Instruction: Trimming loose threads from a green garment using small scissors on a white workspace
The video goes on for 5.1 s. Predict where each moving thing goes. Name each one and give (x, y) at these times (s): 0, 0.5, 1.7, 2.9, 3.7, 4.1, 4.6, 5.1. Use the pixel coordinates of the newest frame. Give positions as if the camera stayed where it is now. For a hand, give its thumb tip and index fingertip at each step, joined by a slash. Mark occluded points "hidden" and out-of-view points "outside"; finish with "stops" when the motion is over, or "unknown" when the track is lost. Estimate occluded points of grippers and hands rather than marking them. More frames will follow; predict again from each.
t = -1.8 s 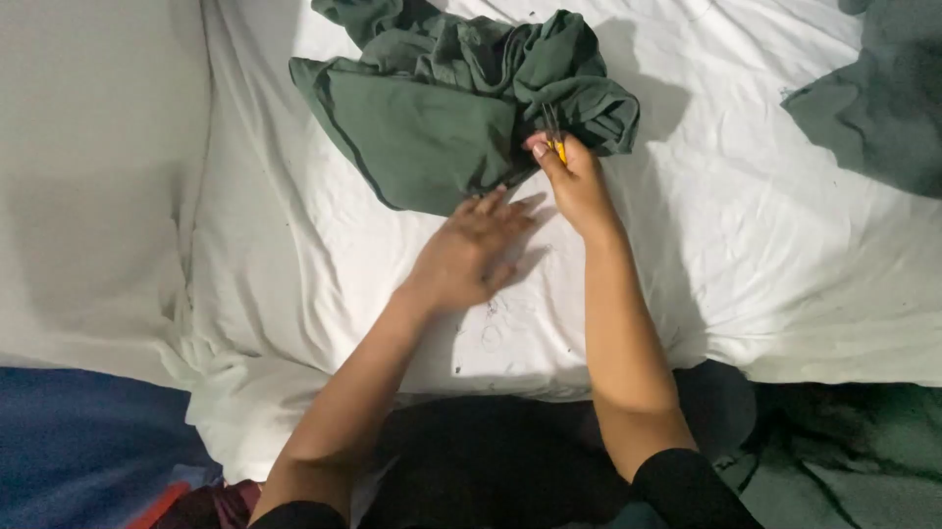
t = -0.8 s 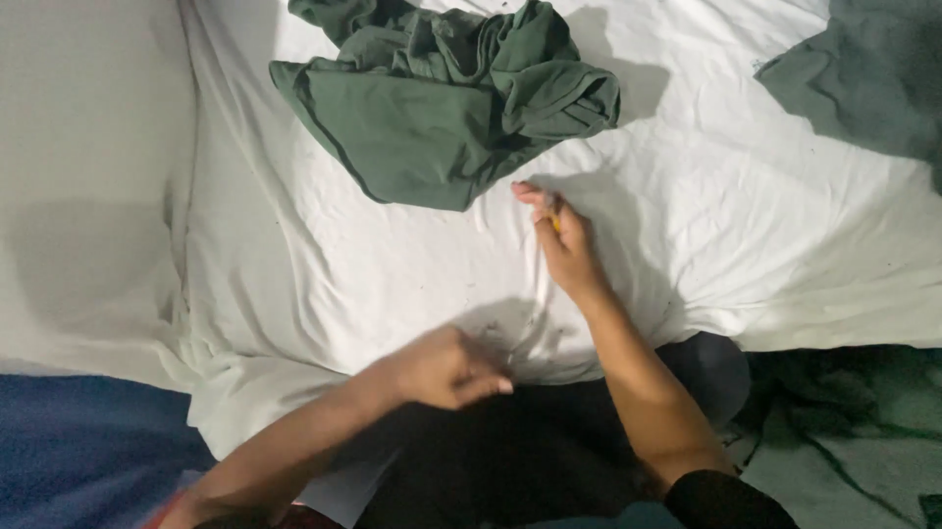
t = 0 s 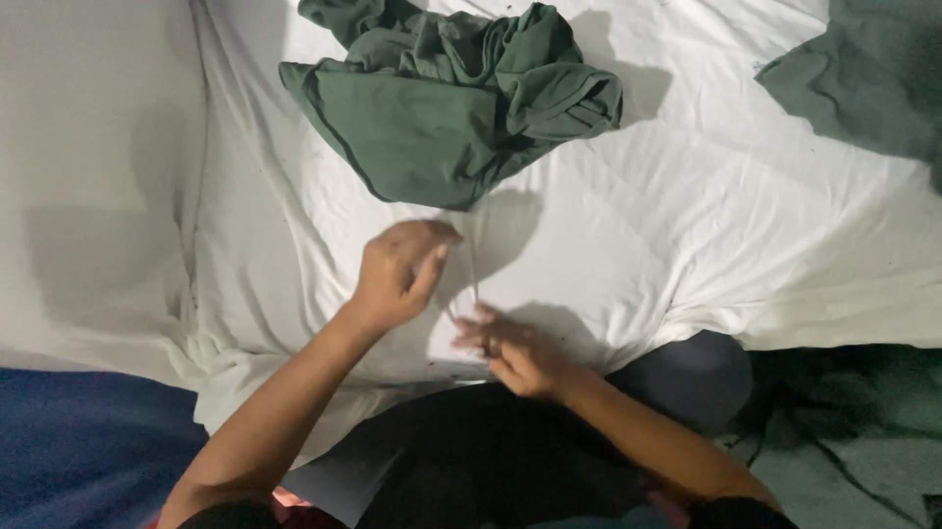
green garment with black tag: (450, 100) (450, 100) (450, 100) (450, 100) (450, 100) (450, 100) (459, 104) (464, 122)
small yellow-handled scissors: (487, 347) (547, 314) (565, 181) (550, 288) (569, 280) (477, 350) (509, 171) (527, 262)
left hand: (448, 248)/(461, 241) (480, 351)/(487, 345) (428, 209)/(425, 182) (445, 225)/(440, 225) (499, 397)/(509, 390) (387, 160)/(353, 91) (474, 326)/(473, 308) (438, 137)/(432, 92)
right hand: (481, 355)/(462, 345) (530, 305)/(507, 300) (547, 163)/(543, 152) (525, 280)/(508, 290) (545, 264)/(524, 255) (455, 344)/(445, 357) (473, 173)/(499, 133) (518, 267)/(510, 259)

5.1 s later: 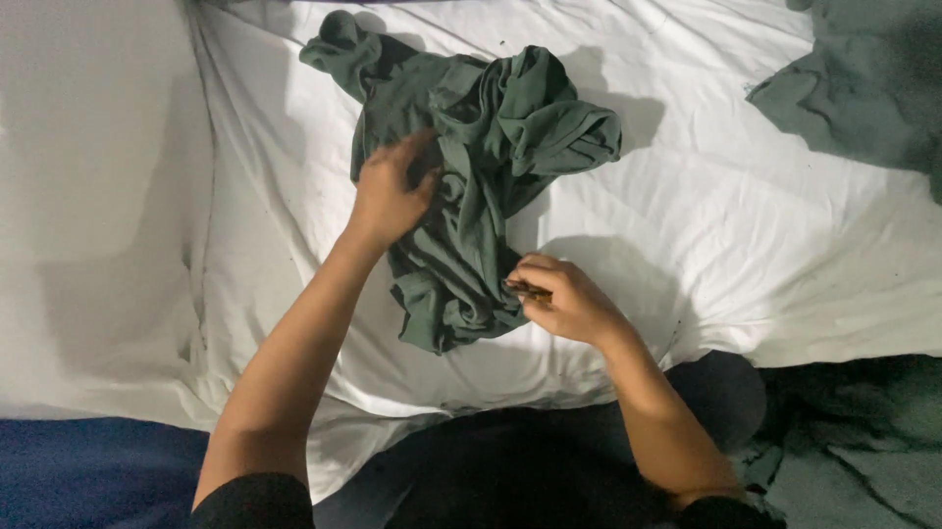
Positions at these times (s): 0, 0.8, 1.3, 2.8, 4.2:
green garment with black tag: (464, 169) (450, 179) (441, 210) (427, 216) (431, 216)
small yellow-handled scissors: (531, 292) (509, 235) (516, 292) (474, 301) (483, 313)
left hand: (439, 174)/(432, 132) (434, 235)/(401, 157) (450, 271)/(441, 261) (434, 267)/(443, 274) (443, 277)/(445, 273)
right hand: (523, 298)/(514, 291) (483, 246)/(480, 232) (481, 279)/(482, 260) (456, 268)/(450, 272) (448, 288)/(446, 291)

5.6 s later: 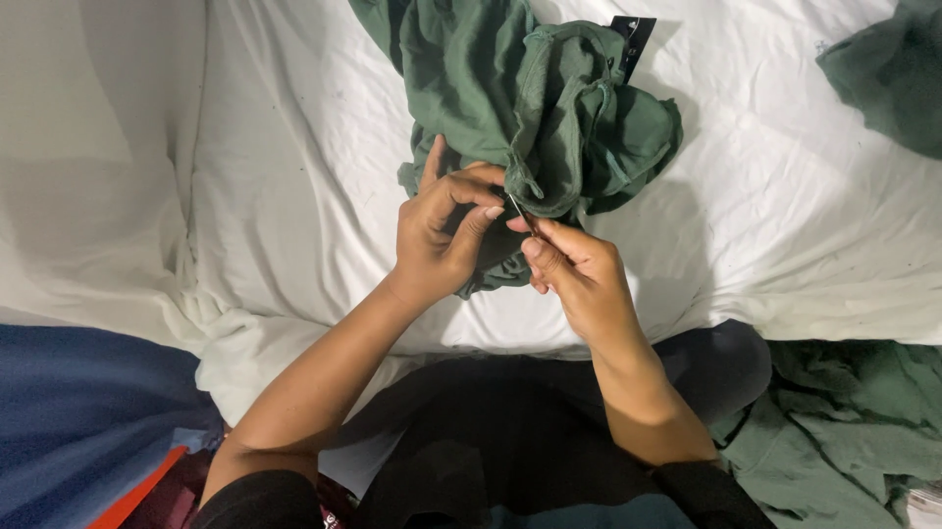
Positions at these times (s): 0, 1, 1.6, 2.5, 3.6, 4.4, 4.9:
green garment with black tag: (508, 125) (524, 119) (514, 126) (529, 121) (541, 109) stops
small yellow-handled scissors: (527, 220) (593, 209) (546, 244) (602, 185) (638, 178) (611, 193) (611, 177)
left hand: (503, 202)/(500, 210) (528, 293)/(534, 290) (506, 218)/(490, 168) (526, 194)/(524, 168) (563, 192)/(567, 167) (562, 173)/(559, 168) (569, 175)/(561, 177)
right hand: (528, 240)/(513, 222) (538, 204)/(560, 177) (518, 229)/(516, 226) (575, 175)/(557, 195) (612, 165)/(597, 173) (560, 188)/(580, 168) (586, 176)/(574, 175)

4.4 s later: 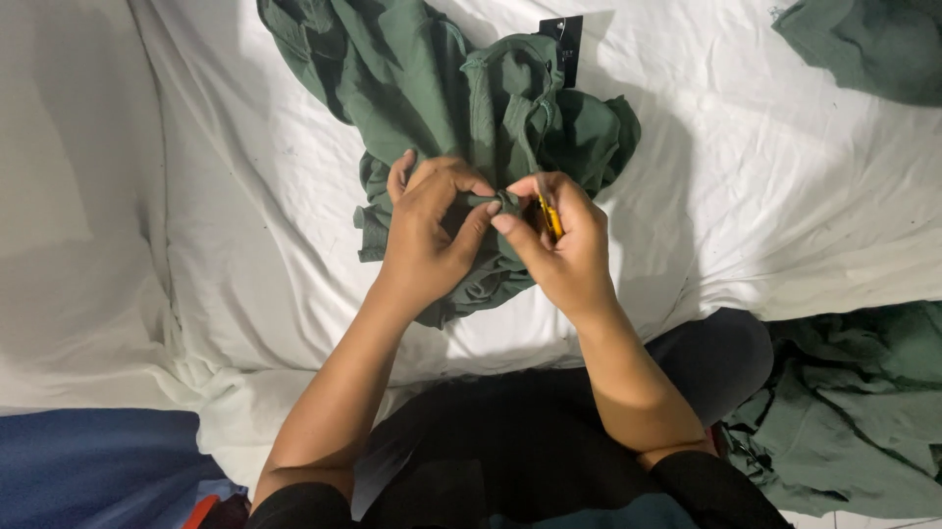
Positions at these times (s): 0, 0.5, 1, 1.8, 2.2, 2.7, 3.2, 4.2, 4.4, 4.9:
small yellow-handled scissors: (549, 213) (549, 195) (543, 196) (537, 222) (521, 227) (545, 222) (523, 222) (505, 219) (562, 219) (558, 225)
left hand: (495, 202)/(489, 198) (496, 206)/(490, 209) (490, 216)/(493, 206) (486, 215)/(493, 209) (486, 216)/(494, 202) (490, 217)/(494, 198) (493, 216)/(496, 194) (488, 220)/(497, 197) (489, 217)/(496, 194) (499, 216)/(498, 185)
right hand: (497, 216)/(515, 192) (524, 198)/(514, 198) (517, 195)/(505, 197) (514, 204)/(515, 211) (513, 207)/(510, 210) (532, 196)/(534, 200) (513, 201)/(517, 200) (512, 208)/(513, 204) (546, 195)/(547, 207) (532, 189)/(530, 194)

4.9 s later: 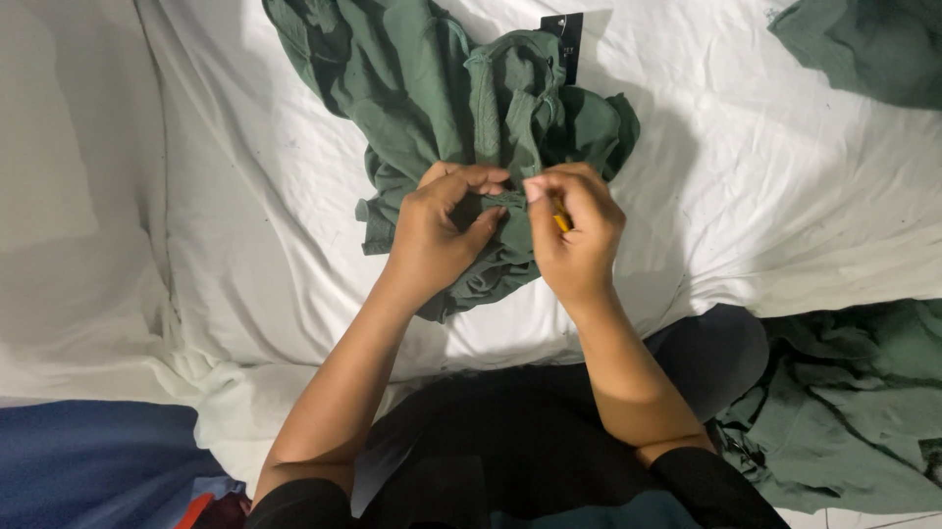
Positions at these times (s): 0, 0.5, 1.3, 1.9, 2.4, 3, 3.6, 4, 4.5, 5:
green garment with black tag: (464, 140) (465, 141) (465, 142) (465, 142) (465, 138) (473, 148) (474, 166) (471, 169) (456, 171) (462, 173)
small yellow-handled scissors: (561, 217) (573, 216) (557, 181) (520, 219) (562, 235) (607, 178) (590, 197) (567, 177) (513, 198) (550, 185)
left hand: (502, 209)/(502, 177) (500, 207)/(499, 193) (491, 207)/(494, 186) (486, 209)/(488, 179) (493, 206)/(486, 168) (452, 183)/(444, 176) (464, 222)/(451, 189) (469, 252)/(451, 186) (409, 177)/(404, 170) (432, 158)/(439, 169)
right hand: (535, 182)/(534, 187) (524, 209)/(532, 199) (560, 203)/(540, 188) (528, 229)/(518, 212) (512, 244)/(532, 203) (576, 185)/(572, 182) (568, 196)/(558, 199) (522, 170)/(533, 166) (496, 210)/(499, 208) (515, 203)/(528, 196)

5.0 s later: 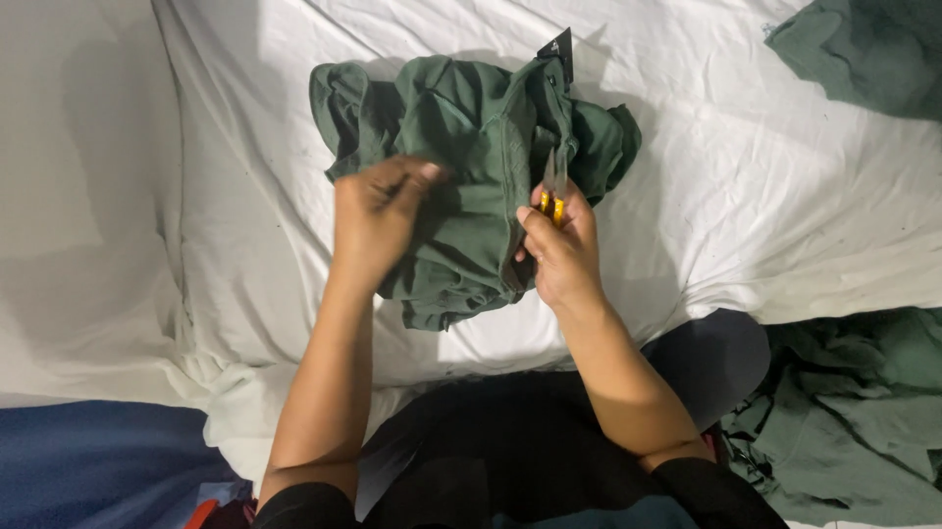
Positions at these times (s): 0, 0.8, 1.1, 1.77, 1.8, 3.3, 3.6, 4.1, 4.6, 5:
small yellow-handled scissors: (553, 191) (585, 155) (586, 129) (634, 150) (634, 151) (601, 207) (606, 201) (538, 228) (498, 224) (570, 254)
left hand: (440, 164)/(446, 175) (406, 160)/(406, 163) (391, 157)/(405, 149) (369, 152)/(357, 139) (362, 149)/(355, 143) (411, 172)/(414, 177) (396, 161)/(401, 182) (415, 185)/(408, 182) (428, 193)/(420, 174) (421, 192)/(402, 185)
right hand: (519, 208)/(532, 202) (559, 160)/(565, 156) (547, 136)/(579, 135) (585, 167)/(603, 151) (589, 168)/(599, 155) (553, 224)/(569, 204) (563, 200)/(574, 189) (502, 205)/(510, 203) (481, 200)/(486, 205) (541, 271)/(548, 287)

